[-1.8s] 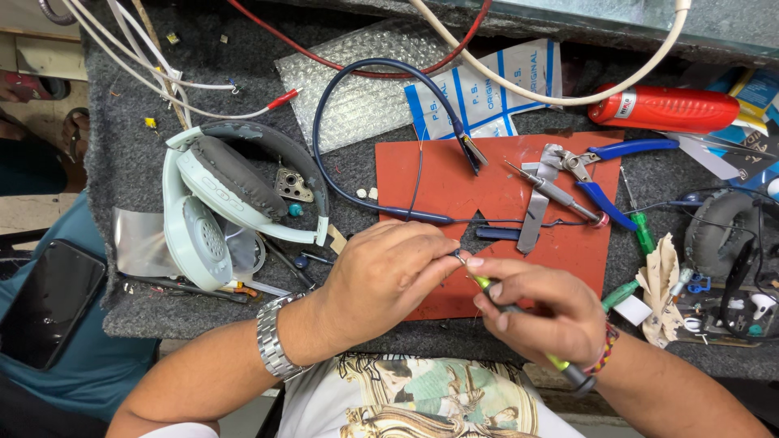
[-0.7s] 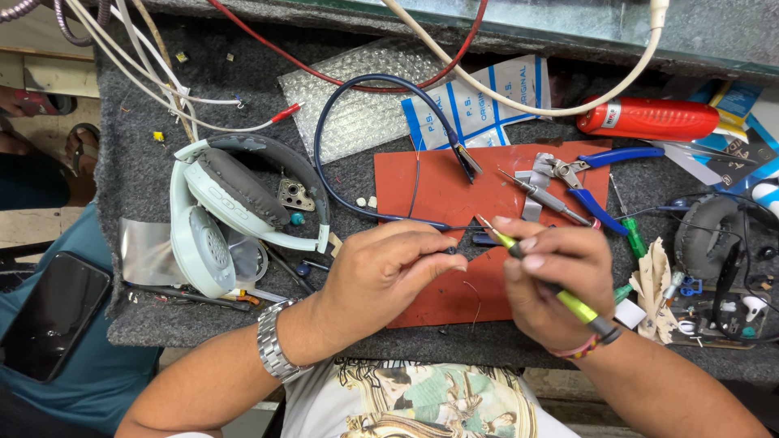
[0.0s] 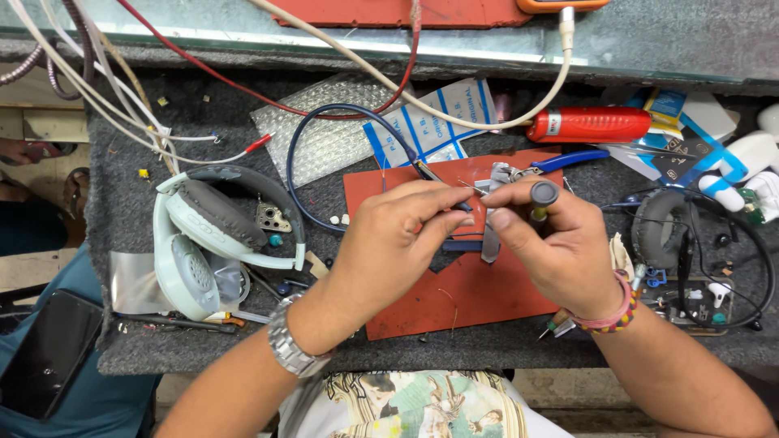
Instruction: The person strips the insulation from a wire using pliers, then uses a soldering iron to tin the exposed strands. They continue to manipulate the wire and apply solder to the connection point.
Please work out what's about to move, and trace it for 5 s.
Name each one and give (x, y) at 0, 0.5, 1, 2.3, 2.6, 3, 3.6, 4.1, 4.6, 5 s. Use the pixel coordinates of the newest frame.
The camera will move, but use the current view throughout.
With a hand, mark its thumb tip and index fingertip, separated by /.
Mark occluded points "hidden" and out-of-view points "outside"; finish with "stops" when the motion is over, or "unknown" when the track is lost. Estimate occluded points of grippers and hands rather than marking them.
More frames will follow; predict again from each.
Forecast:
green and black precision screwdriver: (538, 209) (526, 214) (583, 247) (544, 319) (551, 310) (550, 267) (556, 300) (648, 228) (560, 184) (560, 183)
small dark blue earbud shell: (464, 207) (467, 235) (452, 236) (461, 271) (467, 277) (481, 274) (474, 277) (408, 190) (324, 135) (361, 139)
thin dark earphone wire with stripped copper end: (383, 181) (383, 181) (383, 181) (383, 181) (383, 181) (383, 181) (383, 181) (383, 181) (383, 181) (379, 207)
left hand: (462, 220)/(466, 192) (465, 249)/(465, 216) (438, 237)/(460, 228) (464, 287)/(469, 268) (475, 296)/(477, 273) (480, 290)/(484, 260) (475, 299)/(477, 272) (403, 206)/(411, 182) (334, 147)/(329, 127) (358, 155)/(367, 127)
right hand: (499, 216)/(492, 205) (497, 226)/(478, 229) (615, 244)/(565, 243) (507, 315)/(533, 312) (521, 311)/(545, 305) (546, 272)/(552, 263) (526, 309)/(554, 302) (604, 216)/(610, 206) (540, 180)/(554, 172) (381, 209)/(401, 211)

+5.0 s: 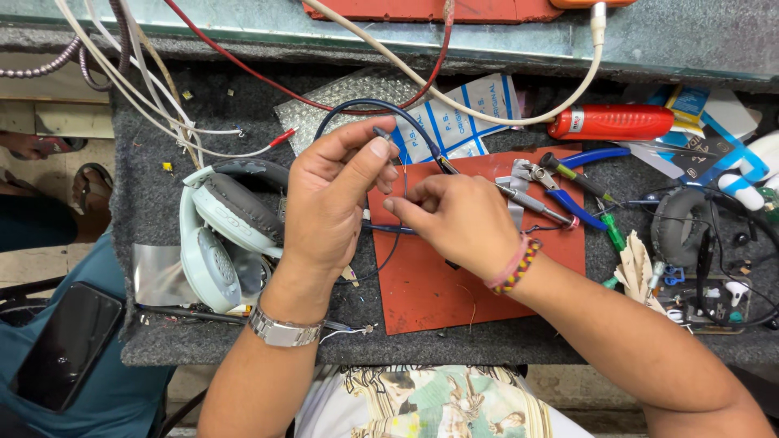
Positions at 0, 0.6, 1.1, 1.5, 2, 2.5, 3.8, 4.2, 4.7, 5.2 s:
small dark blue earbud shell: (382, 134) (406, 155) (440, 203) (460, 223) (466, 231) (464, 222) stops
thin dark earphone wire with stripped copper end: (404, 201) (479, 209) (496, 215) (508, 222) (500, 229) (493, 233) (483, 232) stops
left hand: (379, 150)/(388, 123) (392, 164)/(416, 150) (436, 217)/(446, 195) (457, 240)/(458, 219) (467, 242)/(461, 219) (464, 231)/(454, 216) (465, 231)/(452, 215) (465, 233)/(453, 214) (466, 235)/(455, 223) (467, 236)/(456, 221)
right hand: (398, 205)/(416, 207) (490, 221)/(489, 208) (503, 230)/(507, 214) (518, 238)/(524, 226) (504, 241)/(517, 229) (496, 242)/(514, 237) (491, 246)/(496, 236) stops

